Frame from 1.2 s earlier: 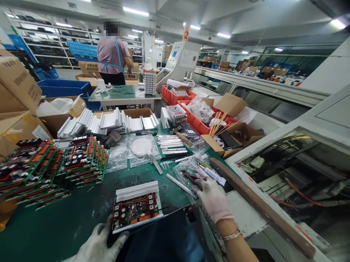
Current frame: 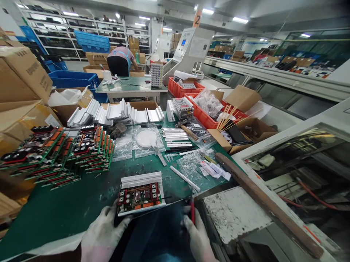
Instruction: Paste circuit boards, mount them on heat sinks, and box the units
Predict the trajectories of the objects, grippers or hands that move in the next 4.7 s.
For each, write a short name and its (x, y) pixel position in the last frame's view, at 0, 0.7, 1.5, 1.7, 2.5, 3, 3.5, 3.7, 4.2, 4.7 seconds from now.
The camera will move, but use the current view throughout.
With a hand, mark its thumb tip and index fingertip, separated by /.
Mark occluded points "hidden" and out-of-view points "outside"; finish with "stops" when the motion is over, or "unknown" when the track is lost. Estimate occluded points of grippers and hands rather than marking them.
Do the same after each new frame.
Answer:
red-handled pliers: hidden (190, 205) (198, 170) stops
thin aluminum strip: (185, 178) (185, 178) (185, 178) (180, 174) (170, 181) (167, 182) stops

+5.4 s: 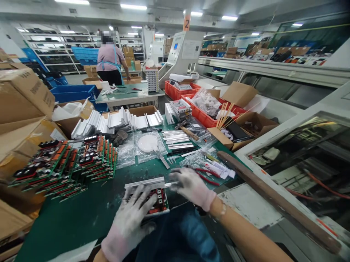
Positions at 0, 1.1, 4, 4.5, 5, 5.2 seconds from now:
circuit board on aluminum heat sink: (148, 199) (149, 203) (161, 186) stops
grey unit cover: hidden hidden hidden outside (149, 218) (149, 205)
left hand: (143, 216)/(154, 196) (131, 220)/(127, 203) unknown
right hand: (172, 186)/(169, 179) (171, 199)/(170, 177) unknown

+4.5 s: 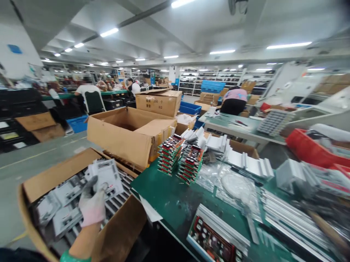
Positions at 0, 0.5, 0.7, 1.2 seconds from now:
circuit board on aluminum heat sink: (218, 236) (218, 236) (218, 236) (217, 220)
grey unit cover: (105, 179) (222, 252) (222, 238) (220, 232)
left hand: (107, 179)/(102, 177) outside/(218, 221) (202, 251)/(212, 210) (201, 237)/(210, 213)

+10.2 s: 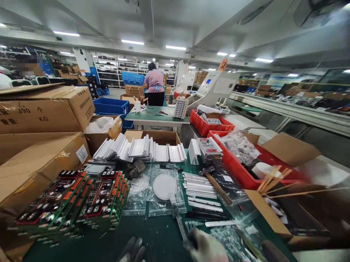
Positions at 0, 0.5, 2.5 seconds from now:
right hand: (188, 242)/(189, 243) (194, 254)/(191, 261) outside

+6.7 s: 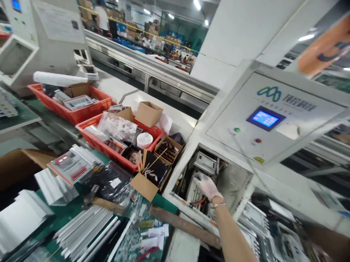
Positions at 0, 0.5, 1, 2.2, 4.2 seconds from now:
right hand: (190, 177)/(191, 179) (185, 192)/(187, 197) outside outside outside

